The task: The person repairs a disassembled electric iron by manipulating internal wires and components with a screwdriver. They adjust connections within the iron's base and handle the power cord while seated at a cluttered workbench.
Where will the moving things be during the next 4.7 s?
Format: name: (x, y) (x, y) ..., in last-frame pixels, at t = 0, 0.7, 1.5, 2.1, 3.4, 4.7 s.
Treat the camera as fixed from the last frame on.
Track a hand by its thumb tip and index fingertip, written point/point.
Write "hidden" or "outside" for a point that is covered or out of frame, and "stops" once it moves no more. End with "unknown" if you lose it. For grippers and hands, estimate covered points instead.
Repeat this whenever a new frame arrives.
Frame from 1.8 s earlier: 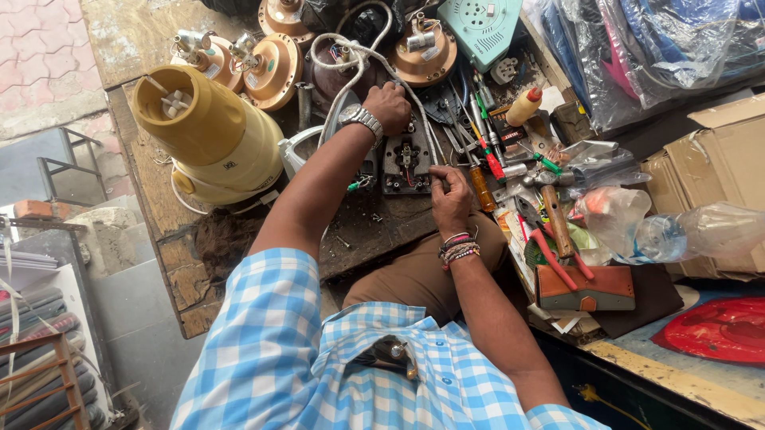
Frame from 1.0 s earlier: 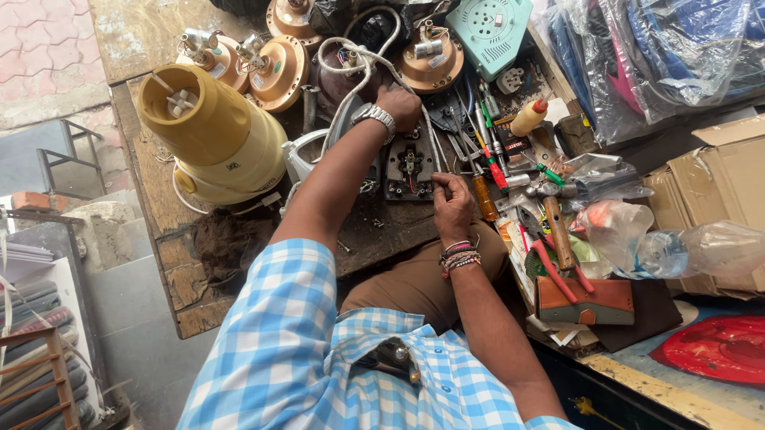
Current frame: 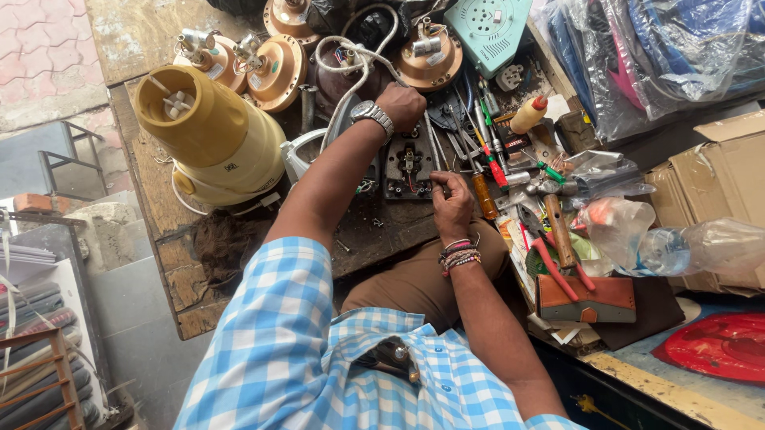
left hand: (408, 119)/(408, 119) (411, 124)/(410, 116) (411, 119)/(406, 114) (410, 117)/(410, 114) (410, 123)/(407, 122) (423, 245)/(427, 213)
right hand: (436, 183)/(433, 176) (435, 182)/(433, 176) (434, 183)/(434, 176) (433, 183)/(432, 176) (432, 181)/(432, 177) (452, 180)/(451, 174)

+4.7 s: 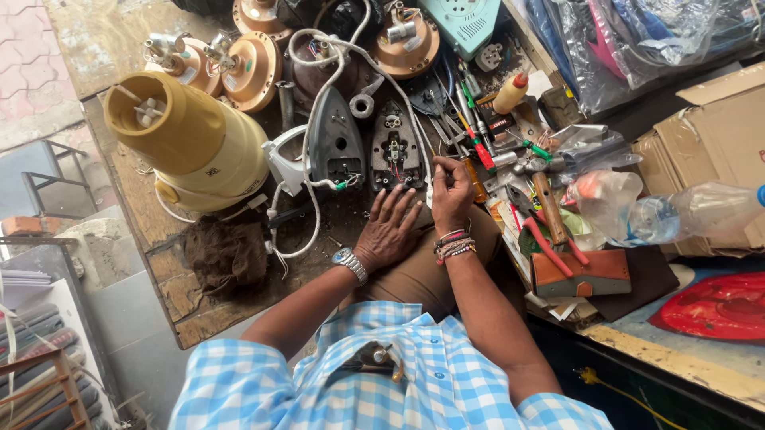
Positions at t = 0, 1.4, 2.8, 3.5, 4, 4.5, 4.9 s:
right hand: (440, 167)/(438, 160) (401, 107)/(401, 103) (403, 105)/(419, 107) (412, 108)/(416, 108) (412, 108)/(416, 111) (416, 110)/(418, 112) (421, 109)/(423, 108)

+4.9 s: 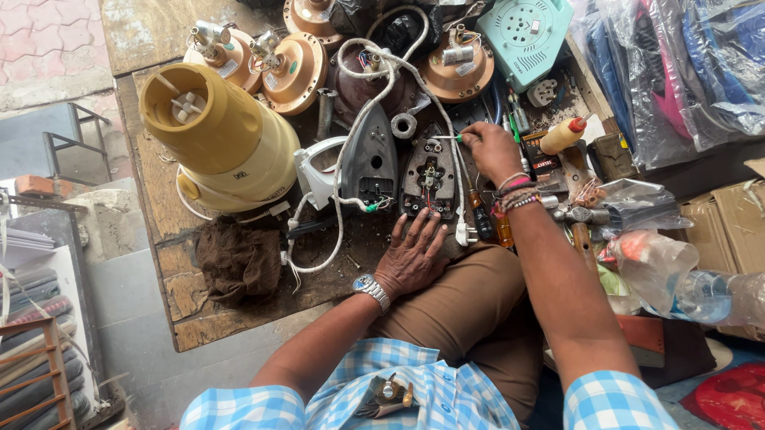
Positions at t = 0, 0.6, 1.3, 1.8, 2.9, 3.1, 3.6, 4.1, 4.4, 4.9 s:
small green tester screwdriver: (455, 137) hidden hidden hidden (453, 146) (454, 147) (456, 151) stops
left hand: (445, 261)/(442, 226) (445, 262)/(444, 226) (445, 261)/(444, 225) (444, 261)/(443, 226) (444, 261)/(442, 227) (444, 260)/(443, 226) (444, 260)/(442, 226) (442, 258)/(441, 226) (433, 243)/(425, 215) (421, 231)/(406, 213)
right hand: (464, 136)/(465, 136) (417, 143)/(423, 131) (422, 133)/(432, 126) (431, 142)/(428, 134) (451, 133)/(446, 133) (454, 146)/(444, 143) (454, 148)/(437, 142) (463, 155)/(456, 144) (475, 187)/(469, 175) (482, 180)/(477, 172)

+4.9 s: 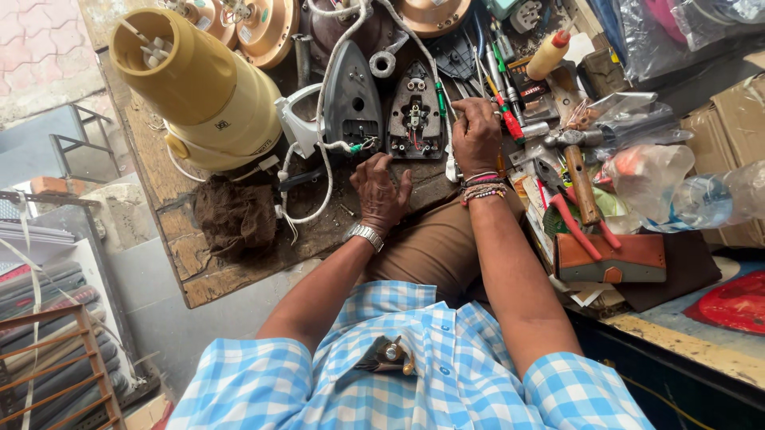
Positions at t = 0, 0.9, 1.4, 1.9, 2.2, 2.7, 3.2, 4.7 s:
right hand: (463, 114)/(457, 106) (450, 117)/(448, 113) (398, 146)/(405, 133) (454, 123)/(441, 119) (447, 126)/(432, 125) (446, 129)/(436, 124) (452, 128)/(430, 124) (437, 131)/(423, 133)

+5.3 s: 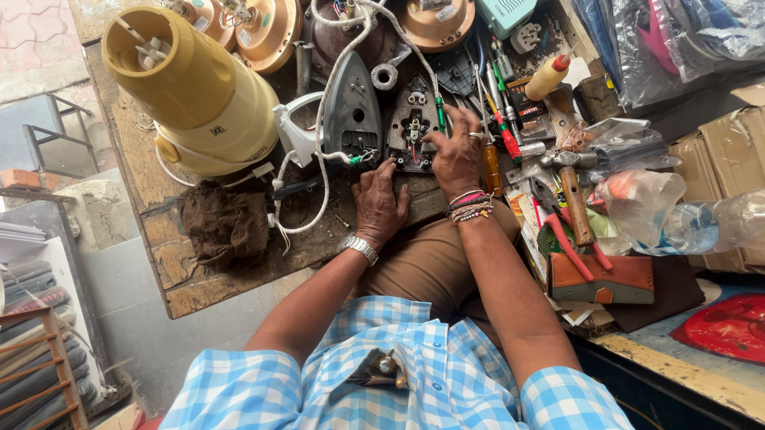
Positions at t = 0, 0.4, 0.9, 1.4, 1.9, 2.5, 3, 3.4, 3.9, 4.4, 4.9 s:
orange-handled screwdriver: (490, 154) (490, 154) (490, 154) (490, 154) (490, 154) (490, 154) (490, 154) (490, 154) (490, 154) (488, 148) (494, 122)
right hand: (443, 138)/(430, 142) (423, 146)/(420, 153) (412, 150)/(422, 157) (423, 152)/(417, 158) (417, 154)/(415, 159) (451, 145)/(438, 148) (422, 186)/(429, 184) (437, 180)/(438, 175) (458, 168)/(464, 160) (486, 168)/(498, 156) (497, 156)/(515, 138)

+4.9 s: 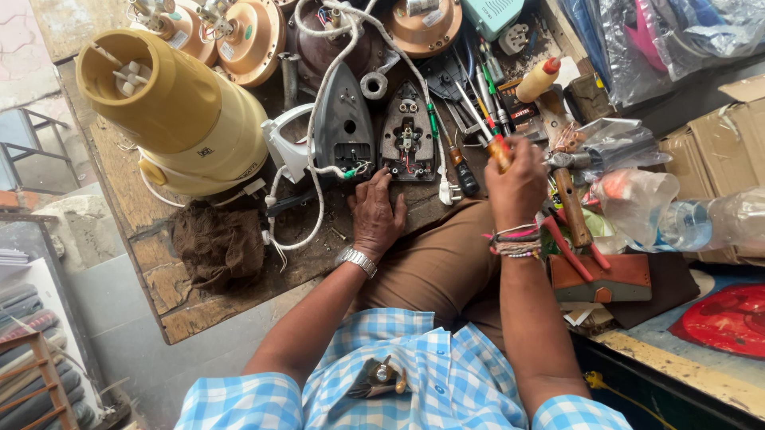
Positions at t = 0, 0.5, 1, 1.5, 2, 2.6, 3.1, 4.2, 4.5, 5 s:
orange-handled screwdriver: (490, 136) (480, 99) (457, 80) (448, 73) hidden hidden hidden hidden (411, 58) (417, 73)
right hand: (492, 159)/(509, 141) (464, 101)/(494, 65) (446, 98)/(462, 64) (430, 102)/(436, 74) (404, 121)/(391, 113) (376, 133)/(354, 130) (371, 125)/(347, 126) (386, 111)/(373, 104) (393, 86)/(410, 53) (430, 40)/(423, 55)

